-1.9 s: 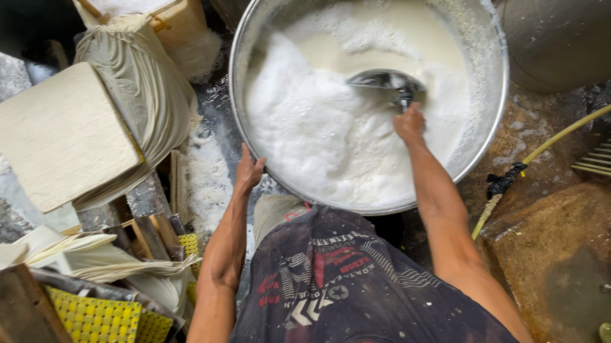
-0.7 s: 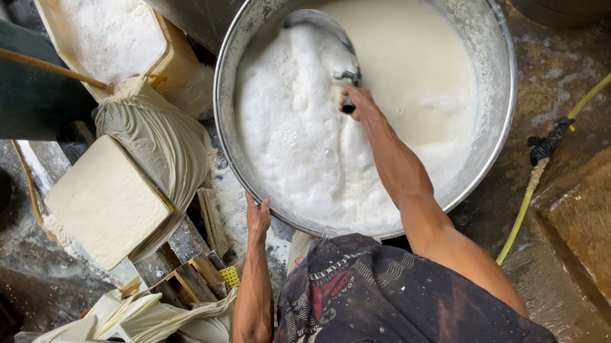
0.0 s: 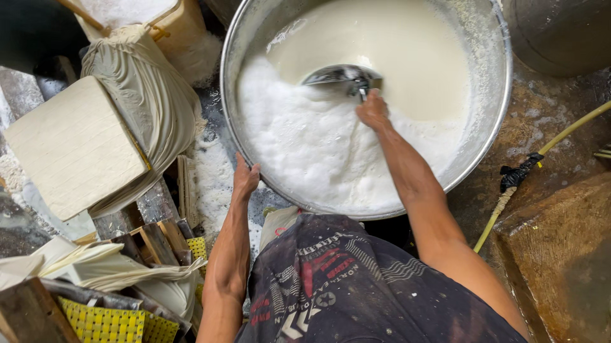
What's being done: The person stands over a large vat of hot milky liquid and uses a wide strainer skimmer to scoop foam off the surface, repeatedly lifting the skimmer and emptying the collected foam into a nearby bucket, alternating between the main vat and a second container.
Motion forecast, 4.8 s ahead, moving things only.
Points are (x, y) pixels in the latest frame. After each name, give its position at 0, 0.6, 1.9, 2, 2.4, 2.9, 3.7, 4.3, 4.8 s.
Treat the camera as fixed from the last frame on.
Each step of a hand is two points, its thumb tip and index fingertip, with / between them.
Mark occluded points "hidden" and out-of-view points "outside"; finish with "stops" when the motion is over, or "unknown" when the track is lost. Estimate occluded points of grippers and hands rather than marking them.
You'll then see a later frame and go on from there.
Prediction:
wide metal skimmer with short handle: (344, 77) (414, 128) (320, 65) (333, 73) (392, 94) (410, 117) (311, 25) (359, 81) (416, 125)
left hand: (261, 158)/(236, 140) (263, 160)/(241, 141) (257, 166)/(237, 149) (259, 165)/(238, 148) (264, 160)/(239, 143) (263, 163)/(243, 145) (254, 169)/(237, 150) (259, 164)/(241, 145) (262, 162)/(244, 142)
right hand: (357, 102)/(370, 91) (420, 168)/(422, 169) (337, 89)/(348, 78) (349, 96)/(360, 84) (399, 123)/(413, 117) (407, 166)/(409, 167) (330, 57)/(333, 65) (373, 106)/(385, 98) (419, 162)/(421, 164)

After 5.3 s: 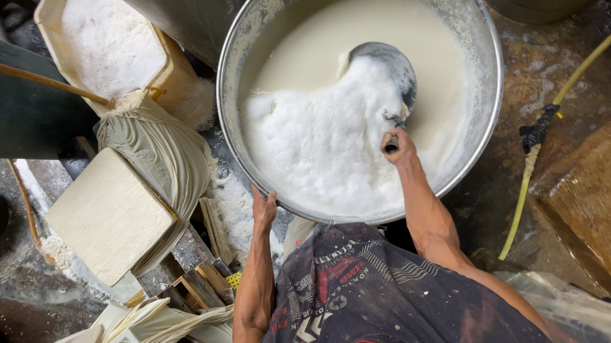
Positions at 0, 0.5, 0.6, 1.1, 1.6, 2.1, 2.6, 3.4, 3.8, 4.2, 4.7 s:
wide metal skimmer with short handle: (387, 81) (302, 39) (293, 56) (334, 96) (386, 127) (375, 162) outside outside outside (464, 326) (437, 184)
left hand: (274, 191)/(254, 176) (272, 193)/(252, 178) (272, 192)/(250, 179) (279, 184)/(263, 174) (288, 180)/(287, 188) (289, 176)/(290, 179) (279, 166)/(284, 172) (336, 227)/(336, 214) (337, 209)/(339, 194) (348, 179)/(350, 169) (352, 150)/(358, 146)
right hand: (387, 123)/(390, 132) (329, 69)/(331, 78) (321, 75)/(328, 82) (352, 111)/(360, 111) (387, 153)/(398, 152) (380, 205)/(389, 208) outside outside outside outside (407, 235)/(400, 245)

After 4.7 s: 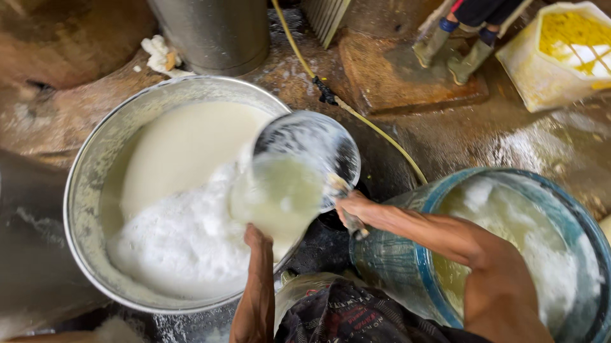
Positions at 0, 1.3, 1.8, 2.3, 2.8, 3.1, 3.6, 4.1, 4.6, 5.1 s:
wide metal skimmer with short handle: (307, 165) (491, 242) (485, 214) (350, 183) (354, 125) (504, 189) (497, 257) (491, 212) (373, 186) (305, 167)
left hand: (250, 212)/(251, 207) (299, 229)/(288, 218) (305, 225)/(296, 217) (281, 215)/(281, 209) (276, 211)/(276, 208) (304, 224)/(295, 216) (300, 222)/(289, 211) (306, 220)/(293, 210) (222, 288)/(198, 287) (222, 302)/(215, 306)
right hand: (338, 206)/(343, 215) (467, 275)/(470, 280) (492, 270)/(488, 277) (381, 228)/(388, 233) (372, 181)/(371, 183) (479, 226)/(482, 226) (471, 289)/(462, 294) (498, 266)/(493, 274) (395, 231)/(398, 237) (332, 198)/(336, 203)

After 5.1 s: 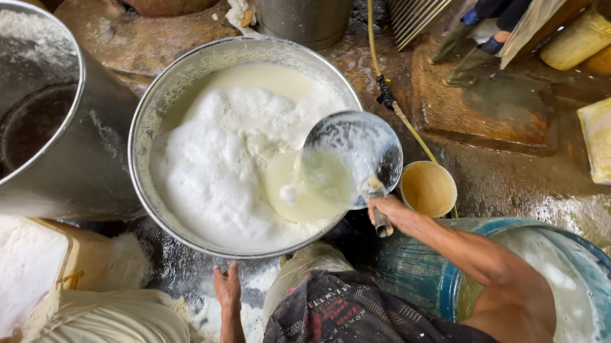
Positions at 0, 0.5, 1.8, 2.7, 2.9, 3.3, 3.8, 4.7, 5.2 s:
wide metal skimmer with short handle: (352, 162) (297, 79) (228, 148) (306, 117) (281, 120) (225, 117) (209, 152) (312, 125) (249, 120)
left hand: (234, 261)/(226, 263) (250, 255)/(225, 264) (243, 247)/(216, 262) (249, 247)/(222, 256) (249, 252)/(222, 262) (247, 261)/(222, 270) (249, 264)/(221, 275) (247, 250)/(222, 261) (245, 253)/(219, 264)
right hand: (369, 201)/(370, 207) (327, 105)/(337, 80) (244, 147)/(225, 123) (331, 141)/(331, 136) (301, 141)/(306, 145) (238, 129)/(242, 128) (229, 155)/(210, 130) (342, 140)/(341, 120) (272, 136)/(276, 141)

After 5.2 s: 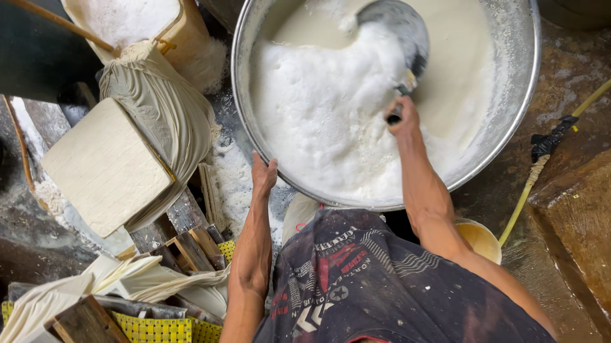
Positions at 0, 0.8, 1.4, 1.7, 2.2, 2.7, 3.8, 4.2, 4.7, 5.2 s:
wide metal skimmer with short handle: (394, 43) (328, 52) (427, 85) (439, 103) (383, 46) (311, 12) (415, 117) (374, 144) (512, 296) outside
left hand: (277, 154)/(253, 141) (274, 159)/(253, 148) (278, 152)/(255, 138) (280, 153)/(254, 139) (276, 154)/(252, 142) (272, 160)/(249, 148) (289, 152)/(288, 158) (291, 147)/(291, 150) (284, 131)/(285, 136) (278, 130)/(291, 143)
right hand: (396, 81)/(395, 90) (343, 71)/(344, 25) (427, 107)/(460, 72) (450, 140)/(462, 127) (386, 82)/(391, 85) (334, 28)/outside (406, 137)/(436, 107) (380, 177)/(410, 154) (429, 332)/(453, 333) outside

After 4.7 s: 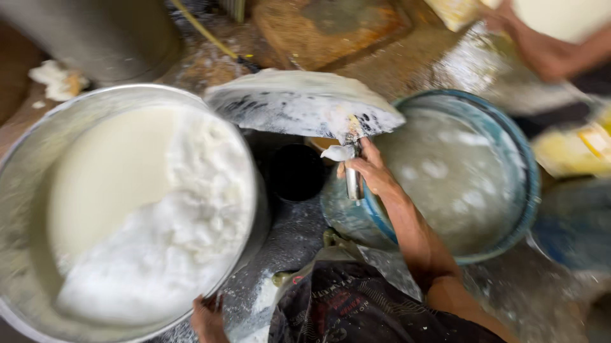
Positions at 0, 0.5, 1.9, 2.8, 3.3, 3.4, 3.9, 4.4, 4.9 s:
wide metal skimmer with short handle: (305, 107) (458, 160) (313, 169) (404, 109) (452, 174) (441, 166) (434, 135) (327, 143) (250, 125)
left hand: (196, 292)/(203, 291) (186, 297)/(208, 285) (233, 226)/(228, 221) (262, 211)/(253, 209) (256, 214)/(242, 205) (256, 212)/(241, 204) (264, 209)/(254, 202) (269, 227)/(266, 219) (263, 221)/(259, 218)
right hand: (349, 162)/(346, 144) (466, 195)/(473, 196) (352, 202)/(360, 206) (389, 153)/(391, 151) (435, 212)/(434, 214) (423, 209)/(420, 213) (446, 182)/(445, 189) (362, 177)/(365, 184) (292, 157)/(296, 153)

